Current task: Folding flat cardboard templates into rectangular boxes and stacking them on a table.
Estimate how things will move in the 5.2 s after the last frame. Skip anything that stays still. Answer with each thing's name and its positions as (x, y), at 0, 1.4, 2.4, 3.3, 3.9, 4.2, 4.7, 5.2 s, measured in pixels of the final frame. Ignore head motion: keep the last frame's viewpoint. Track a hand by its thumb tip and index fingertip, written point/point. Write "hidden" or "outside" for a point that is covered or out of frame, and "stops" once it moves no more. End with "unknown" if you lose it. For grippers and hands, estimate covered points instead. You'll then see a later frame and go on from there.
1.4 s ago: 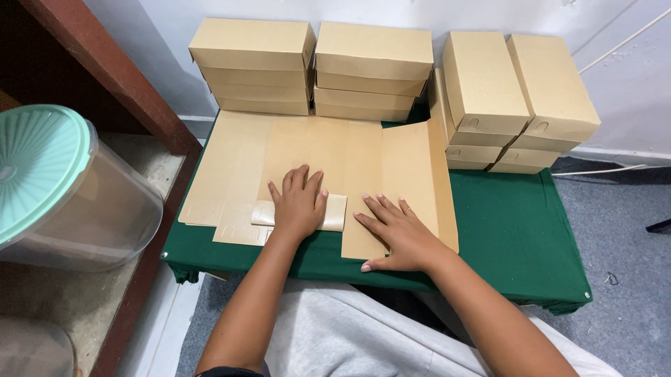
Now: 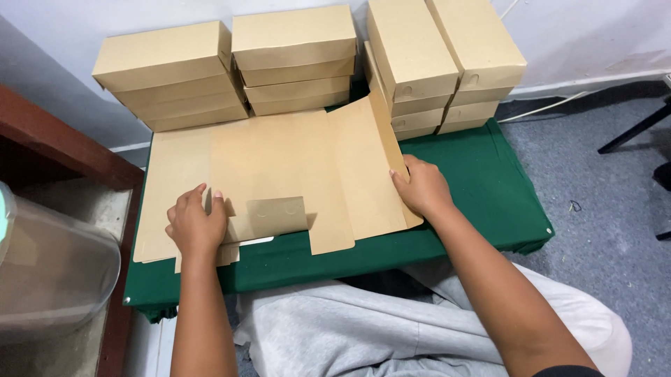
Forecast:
creased brown cardboard box template: (309, 173) (300, 177) (286, 184) (260, 194) (239, 203) (234, 206) (236, 208) (242, 201)
left hand: (216, 196)/(205, 189) (233, 196)/(227, 178) (254, 199)/(251, 188) (207, 223)/(198, 206) (185, 238)/(175, 221) (194, 237)/(179, 211) (287, 291)/(276, 241) (291, 261)/(282, 238)
right hand: (393, 176)/(399, 164) (353, 195)/(355, 171) (344, 201)/(348, 181) (300, 220)/(309, 192) (277, 228)/(288, 197) (266, 228)/(280, 201) (299, 209)/(299, 185) (332, 191)/(336, 169)

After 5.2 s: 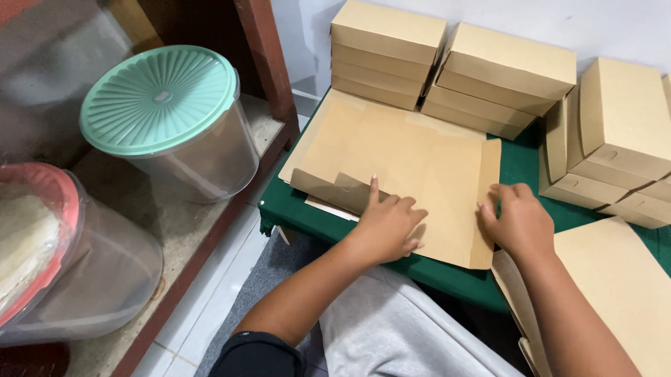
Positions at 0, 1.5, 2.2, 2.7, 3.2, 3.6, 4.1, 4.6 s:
creased brown cardboard box template: (398, 173) (406, 175) (416, 169) (402, 140) (390, 128) (398, 145) (412, 158) (438, 163)
flat glossy cardboard templates: (608, 298) (605, 323) (595, 320) (539, 289) (456, 247) (491, 268) stops
left hand: (420, 244)/(419, 221) (486, 276)/(487, 227) (481, 226)/(496, 197) (400, 177)/(422, 132) (395, 174)/(426, 133) (430, 203)/(457, 175) (446, 215)/(469, 188) (457, 183)/(452, 135)
right hand: (484, 206)/(493, 190) (621, 247)/(659, 265) (623, 232)/(650, 265) (507, 186)/(532, 191) (423, 150)/(434, 138) (549, 214)/(556, 212) (560, 199)/(541, 200) (513, 207)/(508, 174)

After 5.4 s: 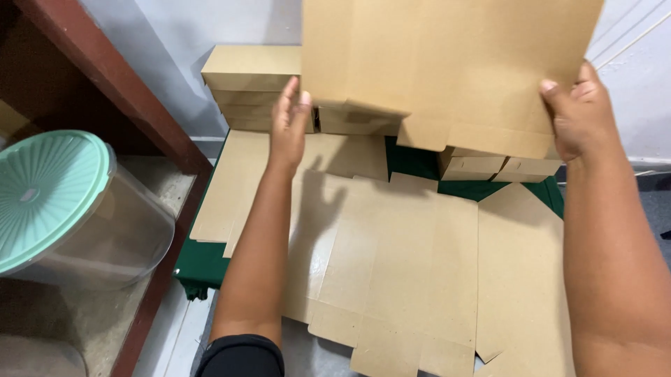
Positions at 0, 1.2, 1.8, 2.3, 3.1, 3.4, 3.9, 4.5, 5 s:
creased brown cardboard box template: (435, 58) (436, 76) (338, 78) (344, 83) (330, 89) stops
flat glossy cardboard templates: (377, 267) (377, 267) (377, 267) (377, 267) (368, 274) (367, 274) (360, 256) (322, 255) (305, 217)
left hand: (305, 98)/(295, 79) (324, 129)/(295, 119) (276, 144)/(250, 145) (289, 151)/(255, 151) (304, 210)/(278, 197) (304, 213)/(279, 203) (280, 195)/(265, 185) (245, 199)/(224, 198) (231, 175)/(213, 175)
right hand: (544, 83)/(555, 52) (531, 109)/(549, 88) (420, 133)/(453, 84) (434, 134)/(429, 113) (435, 231)/(463, 206) (433, 231)/(461, 204) (437, 217)/(472, 175) (411, 207)/(420, 189) (391, 177)/(397, 161)

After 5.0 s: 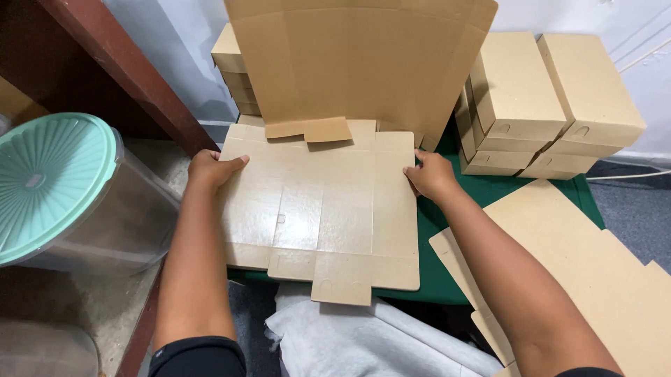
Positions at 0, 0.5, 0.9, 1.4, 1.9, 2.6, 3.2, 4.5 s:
creased brown cardboard box template: (351, 61) (351, 61) (351, 61) (351, 61) (351, 61) (351, 61) (351, 61) (354, 35)
flat glossy cardboard templates: (561, 285) (557, 302) (585, 314) (589, 325) (402, 272) (316, 248) (342, 310) (342, 310)
left hand: (242, 162)/(223, 162) (322, 170)/(307, 146) (468, 235)/(451, 214) (474, 254)/(464, 246) (297, 214)/(301, 202) (221, 228)/(197, 212) (316, 170)/(303, 151) (240, 51)/(244, 37)
right hand: (411, 168)/(417, 151) (493, 204)/(495, 191) (519, 234)/(528, 217) (505, 241)/(512, 224) (417, 243)/(412, 217) (371, 276)/(363, 240) (396, 215)/(390, 183) (458, 91)/(465, 57)

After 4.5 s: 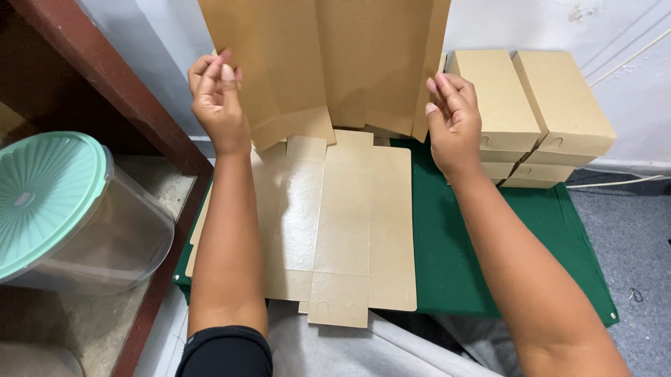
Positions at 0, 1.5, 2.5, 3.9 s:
creased brown cardboard box template: (327, 58) (337, 147) (358, 220) (351, 207)
left hand: (225, 71)/(228, 58) (234, 112)/(230, 104) (297, 186)/(281, 158) (364, 247)/(365, 221)
right hand: (433, 105)/(438, 74) (439, 144)/(439, 133) (424, 220)/(423, 201) (375, 241)/(387, 240)

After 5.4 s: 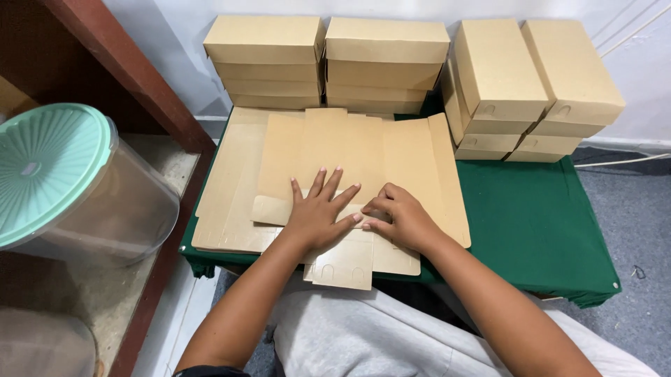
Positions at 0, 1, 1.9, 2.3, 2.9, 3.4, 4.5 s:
creased brown cardboard box template: (359, 170) (354, 170) (349, 169) (350, 171) (351, 172) (351, 171) (341, 168)
left hand: (362, 216)/(359, 189) (361, 217)/(366, 187) (405, 249)/(409, 210) (409, 251)/(409, 210) (411, 250)/(416, 218) (409, 242)/(415, 218) (404, 223)/(413, 210)
right hand: (364, 226)/(366, 213) (413, 244)/(409, 227) (416, 213)/(427, 213) (423, 223)/(427, 222) (423, 216)/(423, 211) (425, 217)/(431, 212) (434, 210)/(439, 212)

